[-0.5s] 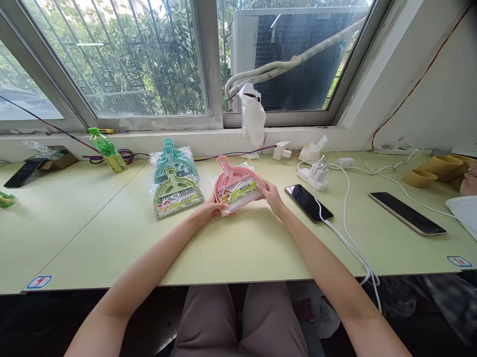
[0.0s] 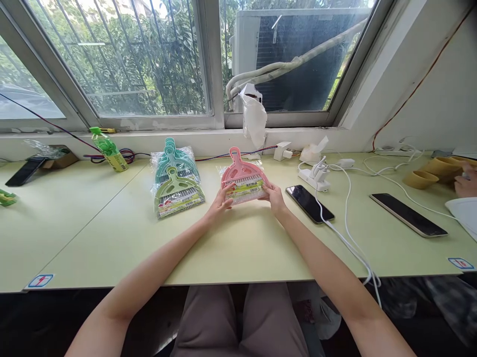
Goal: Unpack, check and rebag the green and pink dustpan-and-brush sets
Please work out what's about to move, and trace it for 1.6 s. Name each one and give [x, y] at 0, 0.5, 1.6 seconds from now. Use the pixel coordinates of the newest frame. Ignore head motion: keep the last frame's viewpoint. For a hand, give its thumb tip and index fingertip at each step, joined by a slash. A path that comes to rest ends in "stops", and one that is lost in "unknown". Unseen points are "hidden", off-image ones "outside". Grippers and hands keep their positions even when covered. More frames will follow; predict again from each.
bagged pink dustpan-and-brush set: [241, 179] [237, 179] [214, 191]
left hand: [235, 198]/[234, 182] [227, 193]/[227, 185] [199, 204]/[198, 203]
right hand: [260, 183]/[259, 184] [255, 184]/[255, 185] [233, 201]/[231, 198]

